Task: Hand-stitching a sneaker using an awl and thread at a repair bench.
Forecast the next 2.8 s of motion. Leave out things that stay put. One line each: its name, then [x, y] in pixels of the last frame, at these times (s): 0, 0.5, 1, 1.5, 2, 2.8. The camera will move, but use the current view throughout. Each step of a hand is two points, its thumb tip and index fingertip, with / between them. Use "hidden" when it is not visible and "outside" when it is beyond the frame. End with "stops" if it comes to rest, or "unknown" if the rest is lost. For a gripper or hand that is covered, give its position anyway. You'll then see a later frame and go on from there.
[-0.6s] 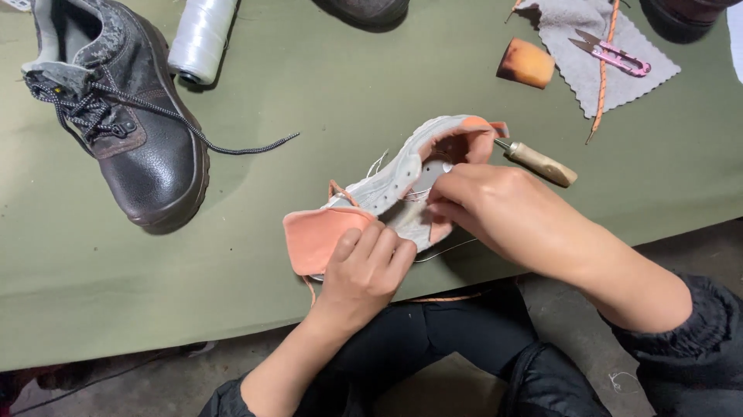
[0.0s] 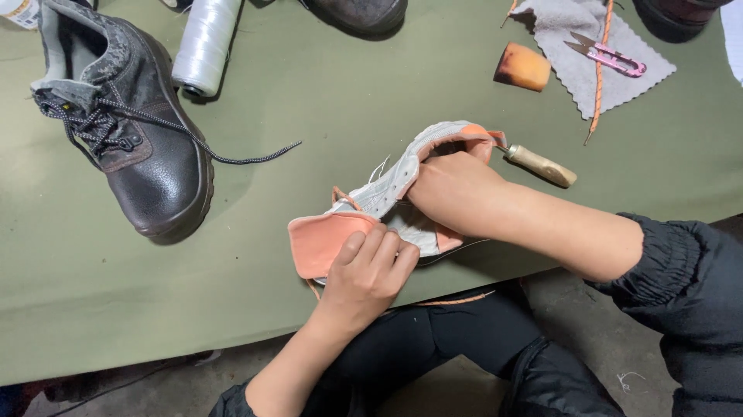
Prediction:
white and peach sneaker: [395, 206] [387, 183] [384, 180] [392, 174] [388, 183] [378, 187]
white stitching thread: [439, 256] [420, 245] [430, 241] [421, 242] [404, 181] [390, 181]
left hand: [397, 241]/[395, 255] [381, 210]/[381, 231] [423, 166]/[428, 150] [410, 145]/[426, 134] [401, 153]/[407, 133] [386, 156]/[377, 117]
right hand: [437, 203]/[436, 197] [431, 170]/[441, 177] [428, 153]/[427, 129] [466, 251]/[474, 245] [453, 193]/[436, 173] [407, 170]/[408, 153]

